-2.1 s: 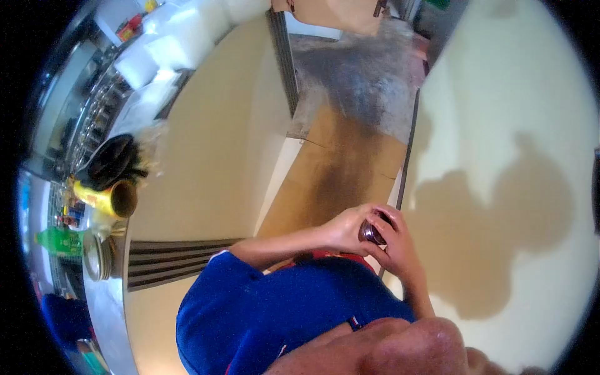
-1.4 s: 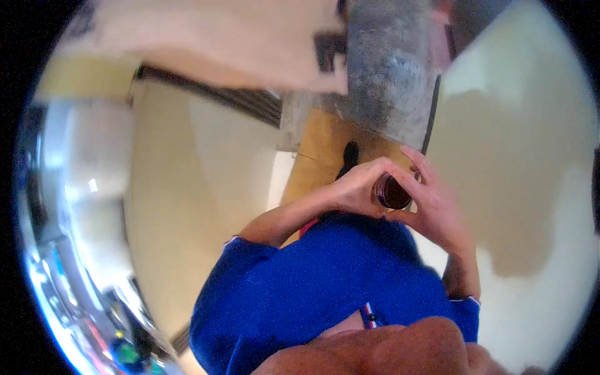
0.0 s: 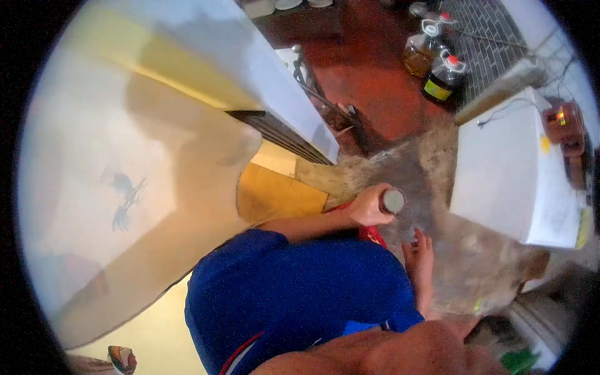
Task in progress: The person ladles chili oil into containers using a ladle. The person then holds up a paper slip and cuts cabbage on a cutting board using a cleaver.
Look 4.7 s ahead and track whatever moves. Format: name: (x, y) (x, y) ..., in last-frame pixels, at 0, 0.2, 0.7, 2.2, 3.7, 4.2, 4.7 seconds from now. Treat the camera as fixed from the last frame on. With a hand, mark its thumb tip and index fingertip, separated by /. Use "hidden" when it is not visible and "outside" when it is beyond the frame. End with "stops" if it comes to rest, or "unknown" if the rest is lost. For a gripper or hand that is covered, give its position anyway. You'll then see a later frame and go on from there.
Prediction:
small glass jar with metal lid and orange label: (391, 201) (395, 140) (353, 64) (264, 57) hidden (273, 47) (273, 47)
left hand: (392, 218)/(394, 193) (405, 153)/(393, 124) (368, 53)/(348, 48) (273, 41)/(259, 50) outside outside outside
right hand: (406, 246)/(417, 228) (438, 228)/(445, 216) (457, 138)/(457, 131) outside outside outside outside

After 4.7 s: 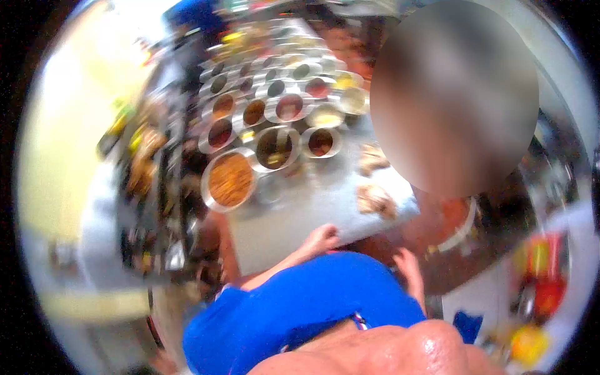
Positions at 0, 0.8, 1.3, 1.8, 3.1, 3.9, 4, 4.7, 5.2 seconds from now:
pale piece of chicken: (376, 201) (376, 201) (379, 196) (379, 185) (374, 191) stops
long-handled steel ladle: hidden (487, 78) (487, 78) (487, 78) (487, 74) (431, 110) (421, 116) (346, 116) (201, 221)
small steel chili oil pot with serving spoon: (277, 148) (277, 148) (277, 148) (277, 148) (277, 148) (273, 149) (275, 148) (235, 170) (183, 279)
left hand: (336, 239)/(335, 234) (375, 188)/(372, 189) (385, 188)/(379, 188) (388, 177)/(381, 178) (380, 184)/(372, 184) (263, 163)/(266, 166) (267, 166)/(269, 168) (227, 201)/(227, 200) (186, 299)/(188, 300)
right hand: (395, 257)/(399, 249) (452, 194)/(453, 190) (470, 98)/(472, 95) (465, 76)/(466, 80) (483, 76)/(481, 76) (431, 174)/(433, 167) (424, 185)/(426, 178) (362, 203)/(365, 196) (228, 273)/(228, 266)

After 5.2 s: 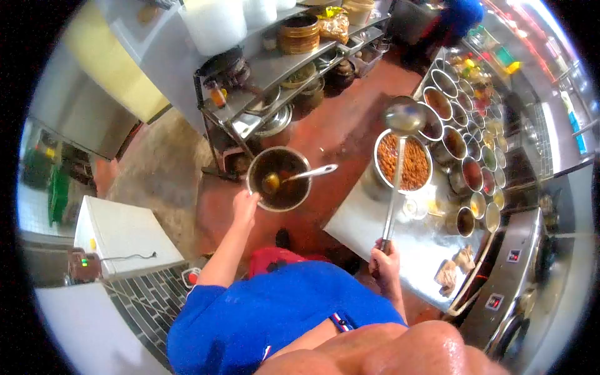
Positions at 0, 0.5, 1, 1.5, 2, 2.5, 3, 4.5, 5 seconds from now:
long-handled steel ladle: (396, 183) (329, 152) (323, 153) (314, 152) (316, 145) (317, 141) (319, 144) (307, 136) (319, 139)
small steel chili oil pot with serving spoon: (279, 179) (251, 175) (272, 160) (292, 152) (299, 146) (299, 150) (292, 144) stops
large round steel lid: (275, 121) (275, 121) (275, 121) (275, 121) (275, 121) (275, 121) (278, 121) (335, 155) (370, 200)
left hand: (257, 197)/(257, 200) (234, 191)/(233, 194) (254, 168)/(254, 170) (280, 153)/(279, 154) (290, 149)/(288, 149) (292, 155)/(291, 157) (275, 128)/(274, 125) (335, 156)/(341, 154) (374, 201)/(377, 201)
right hand: (374, 250)/(377, 244) (321, 214)/(325, 210) (310, 194)/(314, 193) (293, 173)/(296, 174) (300, 167)/(302, 167) (304, 165)/(307, 165) (308, 166)/(311, 167) (293, 170)/(299, 167) (299, 172)/(307, 168)

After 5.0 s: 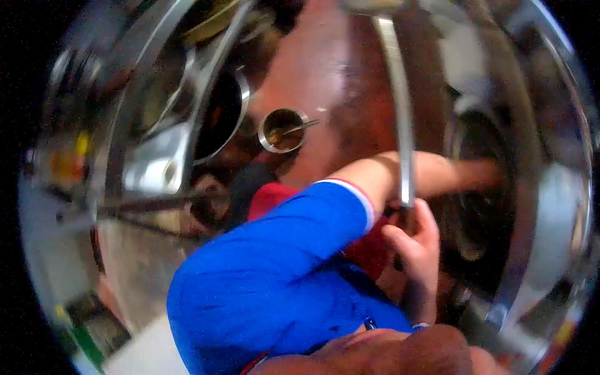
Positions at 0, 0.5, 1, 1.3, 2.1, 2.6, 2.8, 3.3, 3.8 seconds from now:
long-handled steel ladle: (401, 103) (333, 107) (254, 116) (238, 106) (238, 136) (255, 136) (280, 136) (304, 145) (305, 145)
left hand: (488, 185)/(491, 183) (372, 182)/(371, 167) (334, 186)/(337, 184) (328, 183)/(331, 179) (334, 179)/(341, 177) (332, 182)/(335, 180) (332, 183)/(335, 181) (324, 193)/(327, 190) (322, 194)/(326, 193)
right hand: (385, 229)/(394, 203) (350, 205)/(355, 178) (283, 152)/(282, 130) (266, 130)/(261, 115) (267, 156)/(265, 142) (291, 180)/(299, 155) (316, 187)/(324, 161) (334, 181)/(334, 163) (338, 188)/(327, 165)

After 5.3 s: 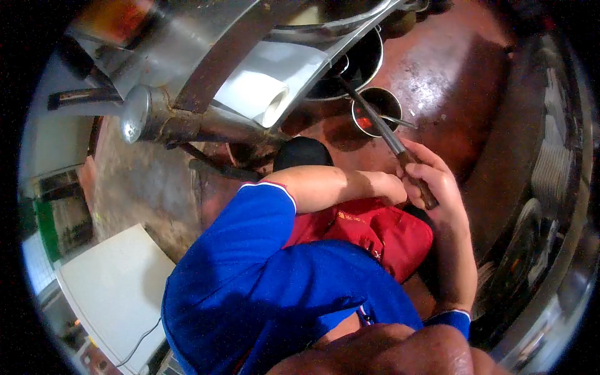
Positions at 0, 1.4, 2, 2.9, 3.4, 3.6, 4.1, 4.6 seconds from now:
long-handled steel ladle: (375, 118) (417, 149) (427, 138) (372, 116) (408, 136) (424, 150) (410, 154) (411, 153)
left hand: (401, 207)/(403, 206) (388, 209)/(388, 208) (389, 207)/(388, 204) (392, 203)/(394, 204) (391, 204)/(391, 203) (389, 205)/(389, 204) (388, 210)/(389, 208) (384, 145)/(381, 148)
right hand: (411, 167)/(402, 144) (420, 220)/(428, 194) (438, 223)/(442, 193) (405, 153)/(393, 134) (447, 216)/(439, 184) (453, 238)/(450, 206) (415, 216)/(422, 194) (413, 218)/(422, 193)

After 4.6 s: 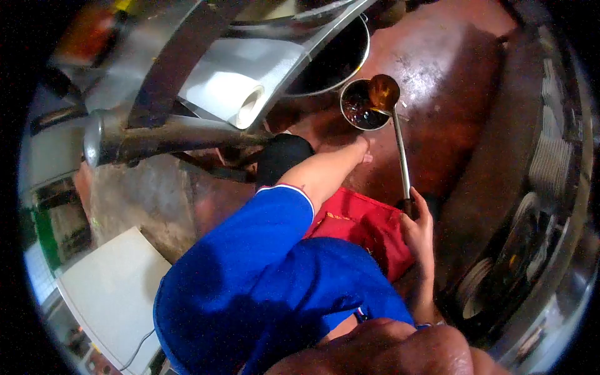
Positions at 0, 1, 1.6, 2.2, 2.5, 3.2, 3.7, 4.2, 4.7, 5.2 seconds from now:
long-handled steel ladle: (400, 148) (394, 117) (352, 99) (393, 134) (415, 148) (400, 147) (413, 132) (342, 85) (353, 109) (402, 134)
left hand: (374, 139)/(371, 142) (355, 141)/(349, 136) (384, 182)/(387, 179) (388, 189)/(388, 187) (386, 190)/(387, 190) (373, 198)/(378, 199) (377, 200)/(379, 199) (376, 198)/(378, 195) (396, 194)/(397, 197) (379, 199)/(380, 197)
right hand: (403, 215)/(412, 190) (415, 204)/(421, 169) (384, 121)/(373, 105) (432, 210)/(422, 171) (443, 241)/(443, 206) (405, 220)/(411, 192) (431, 224)/(434, 187) (368, 113)/(358, 91) (395, 162)/(384, 137) (441, 227)/(439, 191)

